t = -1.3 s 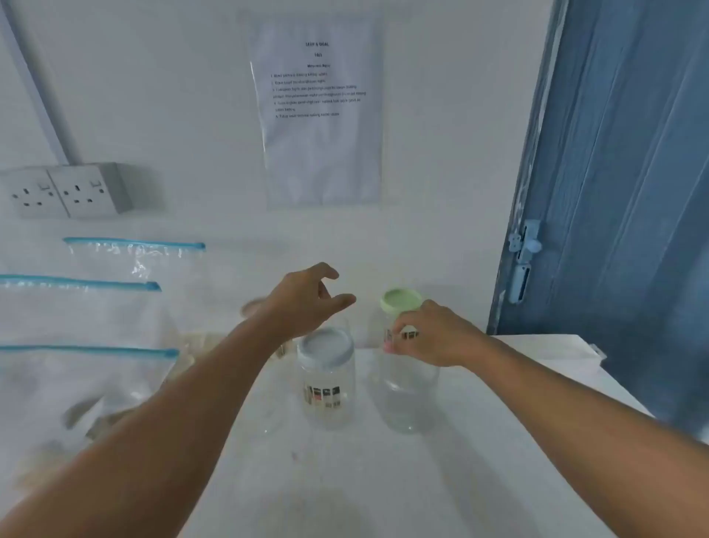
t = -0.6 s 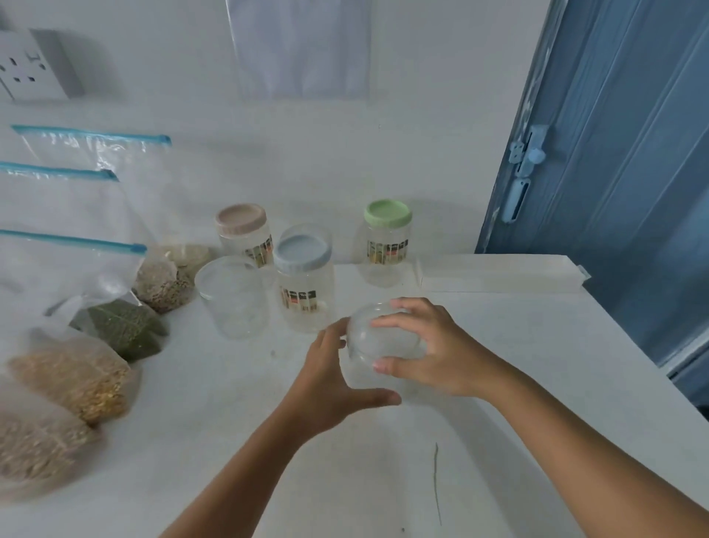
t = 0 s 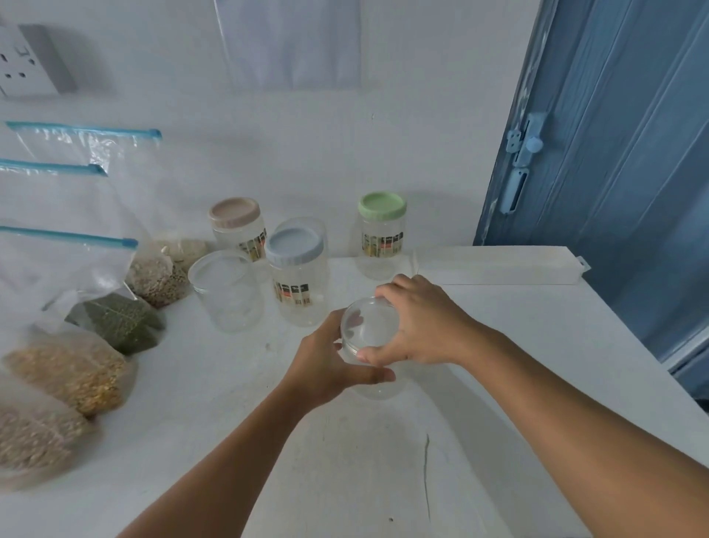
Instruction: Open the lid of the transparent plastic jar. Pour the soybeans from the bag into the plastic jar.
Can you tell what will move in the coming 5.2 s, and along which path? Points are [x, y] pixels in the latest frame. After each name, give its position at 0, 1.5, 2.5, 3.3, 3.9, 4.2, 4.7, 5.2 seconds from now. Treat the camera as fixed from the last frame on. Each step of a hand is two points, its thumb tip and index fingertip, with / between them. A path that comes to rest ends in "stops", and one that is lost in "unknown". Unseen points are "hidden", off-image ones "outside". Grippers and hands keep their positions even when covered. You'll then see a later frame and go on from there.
transparent plastic jar: [374, 357] [373, 357] [362, 347] [354, 346] [348, 348] stops
round transparent jar lid: [372, 325] [374, 324] [426, 300] [424, 366] stops
zip bag of soybeans: [25, 394] [25, 394] [25, 394] [25, 394] [25, 394] [25, 394] [25, 394] outside
left hand: [391, 379]/[365, 313] [391, 381]/[369, 316] [372, 375]/[350, 311] [359, 376]/[345, 309] [222, 368]/[218, 372] outside outside outside
right hand: [358, 356]/[374, 296] [345, 346]/[389, 298] [416, 340]/[430, 265] [355, 362]/[371, 292] [282, 336]/[294, 313] [59, 418]/[84, 404] outside outside

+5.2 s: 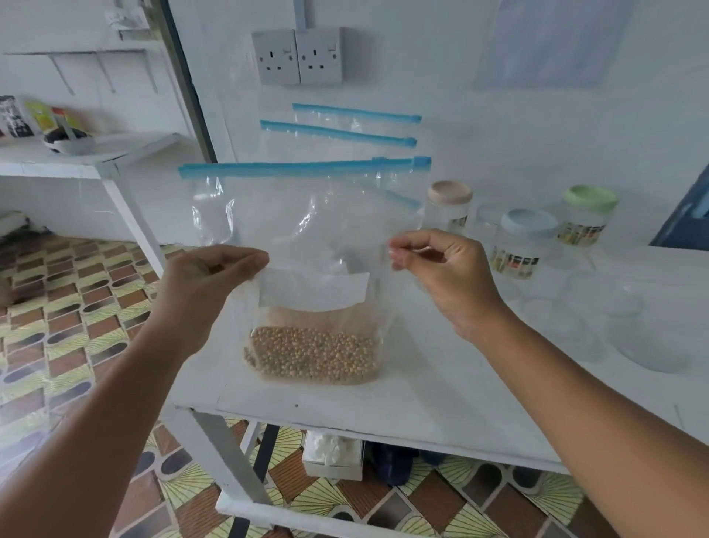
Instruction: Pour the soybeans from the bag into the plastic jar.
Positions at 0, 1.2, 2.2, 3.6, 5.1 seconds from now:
zip bag of soybeans: [314, 272] [520, 257] [533, 256] [521, 262] [568, 264]
left hand: [260, 262]/[262, 252] [520, 186]/[512, 155] [632, 151]/[629, 148] [513, 181]/[501, 166] [526, 173]/[540, 184]
right hand: [393, 254]/[394, 242] [640, 170]/[630, 176] [636, 167]/[639, 159] [568, 181]/[559, 191] [569, 157]/[568, 157]

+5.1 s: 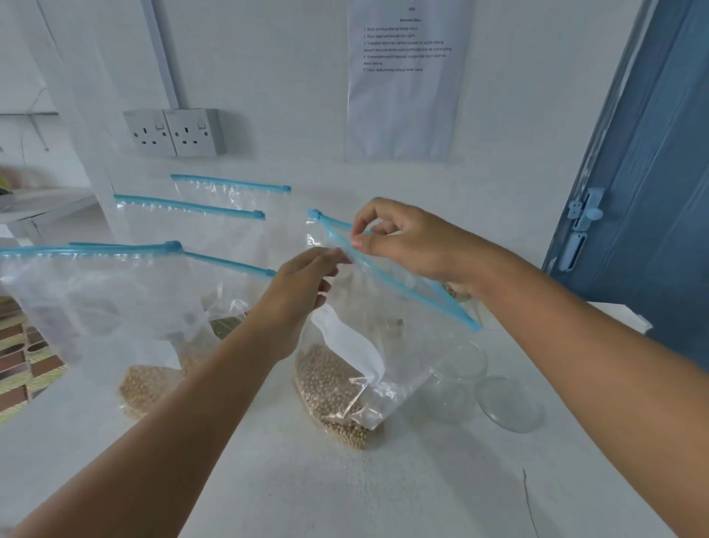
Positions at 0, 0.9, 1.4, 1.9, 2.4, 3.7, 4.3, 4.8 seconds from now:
zip bag of soybeans: [371, 338] [397, 363] [391, 343] [389, 344] [393, 354] [392, 357] stops
left hand: [336, 249]/[351, 260] [324, 361]/[326, 357] [295, 339]/[298, 326] [298, 322]/[301, 307] [272, 301]/[277, 297] [285, 295]/[287, 283] [286, 292]/[276, 287] [281, 288]/[273, 279]
right hand: [353, 239]/[356, 238] [403, 280]/[381, 274] [437, 255]/[422, 245] [448, 278]/[442, 264] [457, 282]/[453, 270] [464, 286]/[458, 276] [465, 287]/[459, 277] [468, 290]/[461, 279]

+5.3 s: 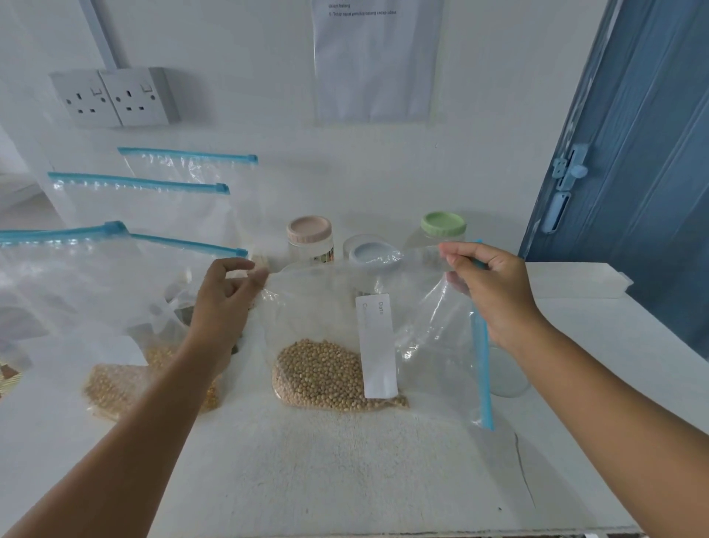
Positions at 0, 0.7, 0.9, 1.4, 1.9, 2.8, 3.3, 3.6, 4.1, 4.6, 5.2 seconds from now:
zip bag of soybeans: [379, 335] [371, 337] [375, 340] [371, 335] [369, 338] [353, 293] [357, 236] [357, 226] [359, 232] [353, 223] [365, 218]
left hand: [266, 266]/[255, 265] [283, 318]/[288, 303] [291, 341]/[299, 326] [276, 319]/[284, 304] [275, 332]/[287, 315] [256, 272]/[265, 261] [248, 203]/[251, 193] [255, 176]/[251, 164] [266, 175]/[261, 165] [265, 154]/[262, 141] [283, 144]/[280, 130]
right hand: [454, 256]/[446, 246] [432, 294]/[424, 269] [443, 298]/[431, 279] [455, 287]/[440, 281] [445, 299]/[436, 284] [444, 242]/[432, 226] [455, 180]/[446, 163] [446, 180]/[437, 165] [442, 191]/[435, 177] [442, 186]/[436, 171] [454, 197]/[450, 181]

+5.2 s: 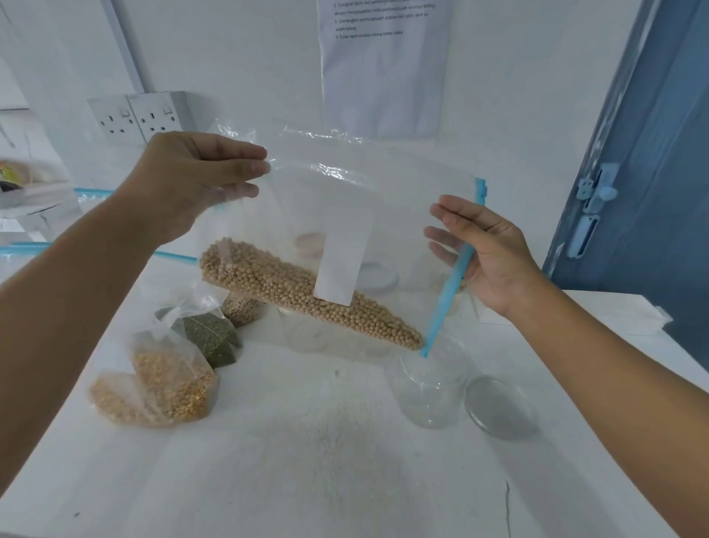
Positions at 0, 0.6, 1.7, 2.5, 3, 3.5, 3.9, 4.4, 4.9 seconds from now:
left hand: [260, 169]/[260, 155] [262, 179]/[266, 157] [259, 164]/[264, 146] [264, 158]/[269, 138] [267, 160]/[272, 142] [269, 164]/[275, 146] [265, 157]/[269, 136] [265, 159]/[272, 140] [270, 163]/[276, 145]
right hand: [444, 223]/[441, 205] [443, 234]/[443, 211] stops

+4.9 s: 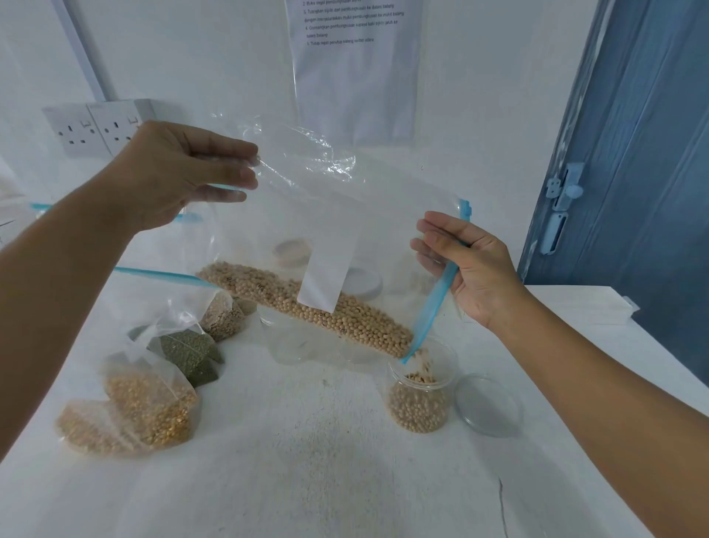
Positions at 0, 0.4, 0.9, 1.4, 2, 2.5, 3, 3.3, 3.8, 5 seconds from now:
left hand: [247, 173]/[252, 154] [248, 175]/[254, 155] [249, 173]/[254, 155] [252, 174]/[257, 154] [256, 178]/[260, 158] [258, 175]/[262, 155] [256, 170]/[262, 148] [256, 173]/[262, 150] [261, 174]/[266, 151] [257, 157]/[264, 134]

